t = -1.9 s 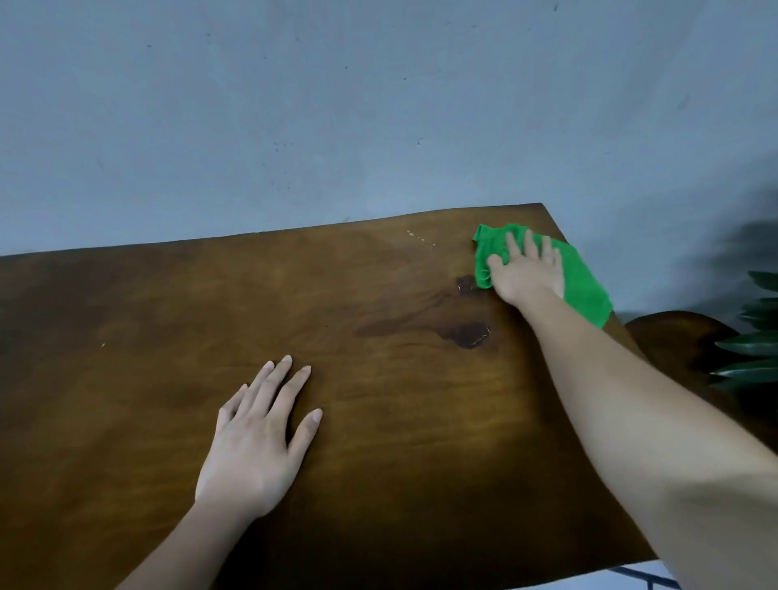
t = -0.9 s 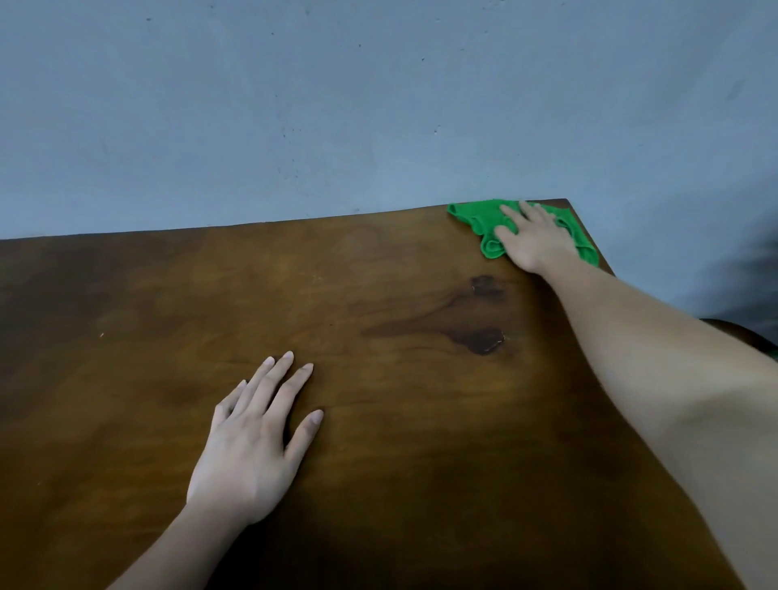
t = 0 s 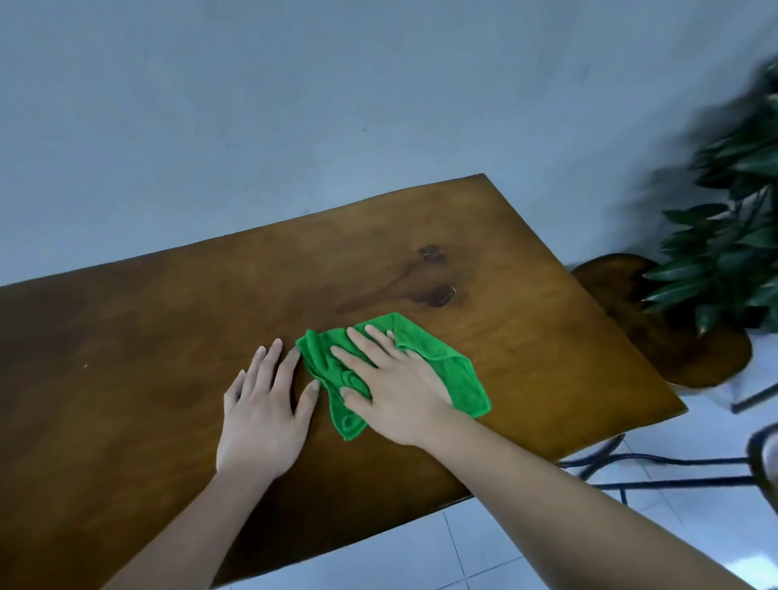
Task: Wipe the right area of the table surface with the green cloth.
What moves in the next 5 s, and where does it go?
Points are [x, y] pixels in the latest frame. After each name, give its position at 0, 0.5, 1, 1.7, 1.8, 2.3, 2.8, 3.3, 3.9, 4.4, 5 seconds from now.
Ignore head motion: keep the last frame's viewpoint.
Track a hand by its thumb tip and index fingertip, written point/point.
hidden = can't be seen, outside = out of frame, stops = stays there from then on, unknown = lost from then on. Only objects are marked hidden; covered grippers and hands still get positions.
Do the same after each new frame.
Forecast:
green cloth: [389, 370] [521, 326] [536, 272] [481, 198] [476, 192] [525, 237] [603, 328] [532, 255] [628, 357] [653, 394] [638, 406]
left hand: [312, 373]/[294, 340] [391, 335]/[371, 299] [493, 269]/[473, 250] [490, 266]/[474, 245] [491, 265]/[474, 245] [490, 268]/[476, 245] [492, 268]/[475, 246] [493, 268]/[476, 247] [508, 288]/[494, 261] [535, 381]/[537, 342] [536, 391]/[534, 352]
right hand: [343, 382]/[337, 338] [486, 321]/[483, 288] [547, 275]/[542, 245] [490, 196]/[498, 181] [487, 189]/[495, 176] [532, 241]/[536, 219] [609, 337]/[611, 295] [545, 256]/[547, 231] [643, 363]/[639, 329] [638, 401]/[695, 392] [619, 407]/[698, 410]

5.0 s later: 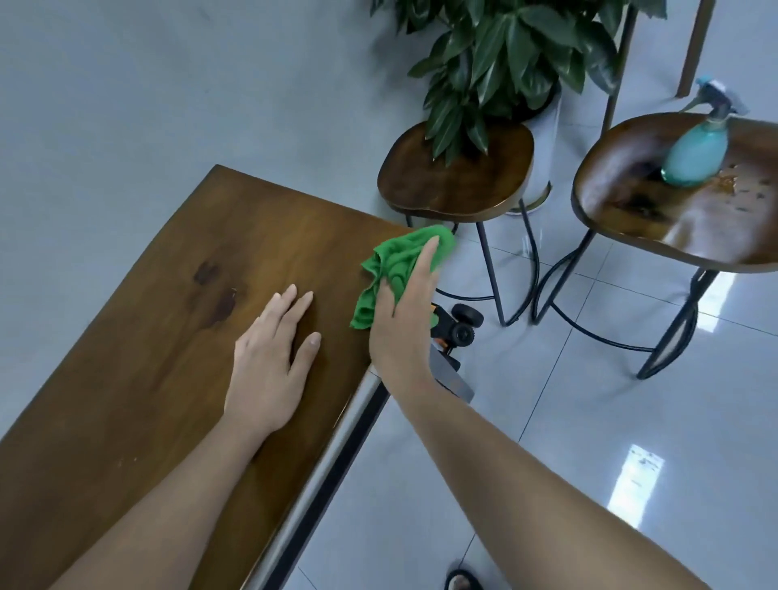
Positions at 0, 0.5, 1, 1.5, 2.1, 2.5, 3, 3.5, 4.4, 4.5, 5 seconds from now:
green cloth: [399, 268] [363, 340] [283, 488] [384, 306] [275, 512] [357, 355] outside outside outside outside outside
left hand: [315, 325]/[307, 291] [304, 358]/[304, 313] [252, 450]/[261, 397] [254, 448]/[262, 393] [255, 445]/[264, 392] [250, 458]/[258, 399] outside outside outside outside outside
right hand: [389, 280]/[437, 234] [341, 364]/[397, 326] [267, 502]/[323, 462] [372, 317]/[424, 283] [245, 528]/[312, 494] [344, 367]/[399, 328] outside outside outside outside outside

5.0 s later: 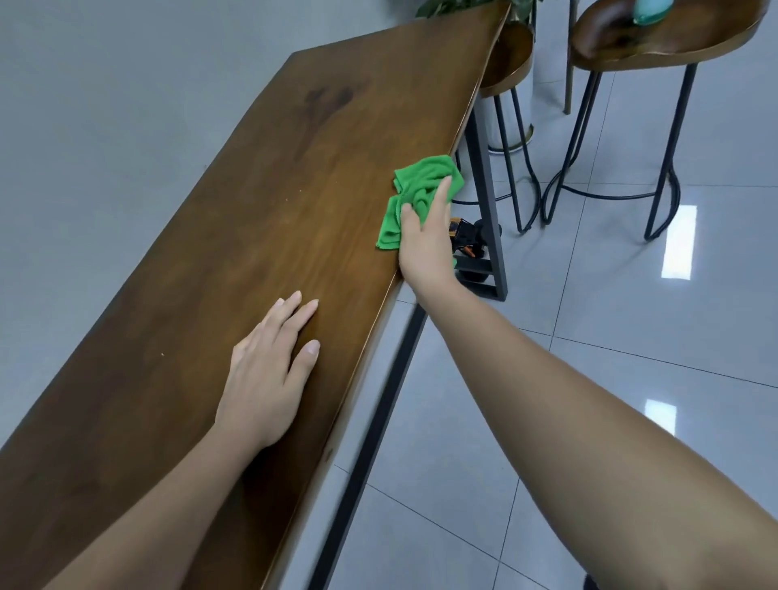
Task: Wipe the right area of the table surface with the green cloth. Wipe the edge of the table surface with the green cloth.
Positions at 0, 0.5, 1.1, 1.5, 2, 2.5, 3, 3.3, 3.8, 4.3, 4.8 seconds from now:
green cloth: [418, 196] [335, 394] outside [319, 418] outside [328, 387] outside outside outside outside outside
left hand: [311, 336]/[312, 300] [238, 494]/[251, 425] outside/[198, 519] outside/[197, 519] outside/[197, 517] outside/[195, 518] outside outside outside outside outside
right hand: [408, 204]/[451, 176] [312, 422]/[366, 375] outside [303, 435]/[361, 387] outside [313, 406]/[370, 364] outside outside outside outside outside

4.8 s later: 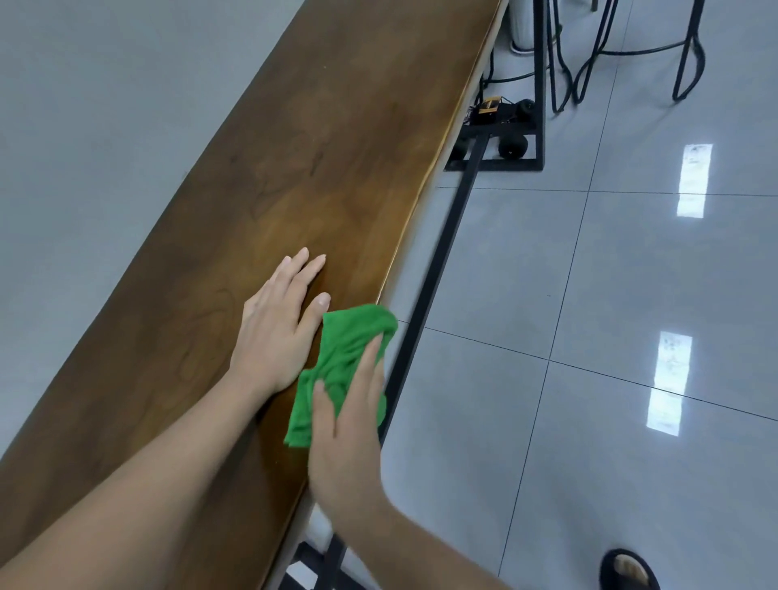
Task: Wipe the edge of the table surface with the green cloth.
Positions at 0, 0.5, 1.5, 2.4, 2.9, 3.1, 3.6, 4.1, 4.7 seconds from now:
green cloth: [343, 365] [424, 156] outside [253, 561] outside [268, 513] outside outside outside
left hand: [322, 288]/[319, 254] [322, 285]/[318, 254] [178, 589]/[189, 509] [179, 577]/[190, 504] outside/[152, 575] outside outside outside outside
right hand: [317, 371]/[381, 328] [413, 164]/[460, 136] outside outside/[297, 535] outside/[284, 568] [254, 540]/[323, 484] outside outside outside

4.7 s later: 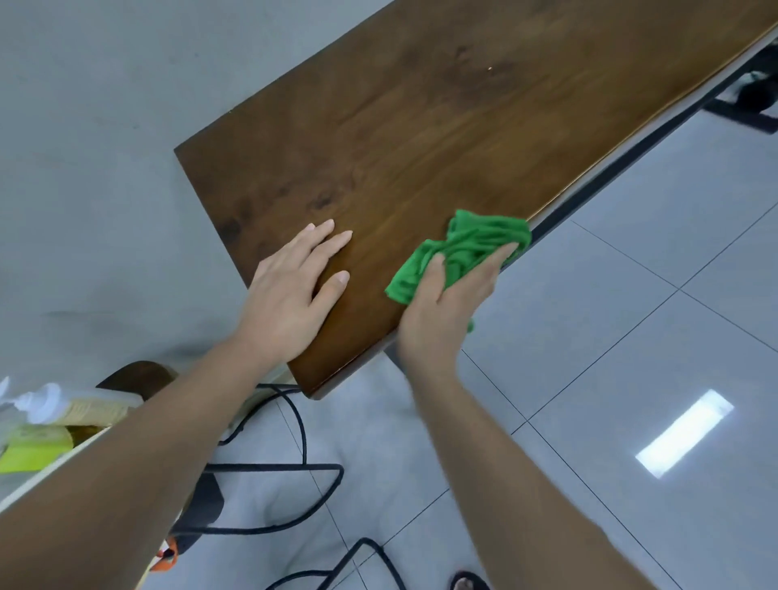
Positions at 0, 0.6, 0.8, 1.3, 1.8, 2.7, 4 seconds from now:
green cloth: [462, 252] [425, 277] [367, 327] [294, 427] [183, 277] [221, 230] [191, 170]
left hand: [343, 264]/[344, 228] [336, 267]/[336, 237] [319, 279]/[320, 252] [244, 352]/[259, 347] [140, 267]/[187, 273] [198, 248]/[203, 221] [183, 161]/[164, 155]
right hand: [443, 258]/[513, 249] [393, 296]/[469, 284] [333, 342]/[412, 321] [281, 406]/[269, 381] [175, 282]/[167, 231] [245, 181]/[247, 169] [239, 172]/[239, 156]

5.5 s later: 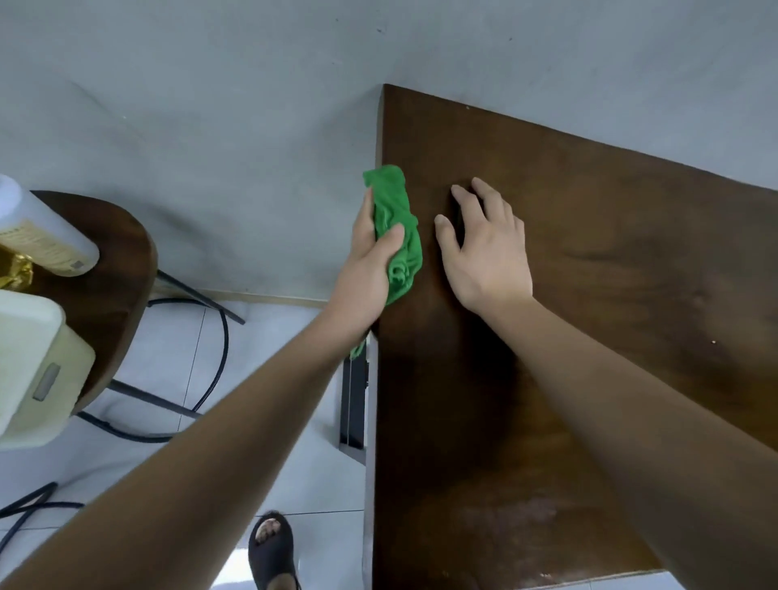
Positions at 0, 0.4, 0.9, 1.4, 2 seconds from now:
green cloth: [394, 235] [393, 139] [390, 225] [392, 403] [421, 442]
left hand: [407, 227]/[375, 188] [407, 134]/[386, 105] [397, 220]/[377, 183] [406, 415]/[367, 345] [442, 454]/[418, 374]
right hand: [444, 212]/[460, 186] [445, 211]/[459, 185] [440, 211]/[457, 187] [456, 223]/[464, 197] [527, 293]/[536, 256]

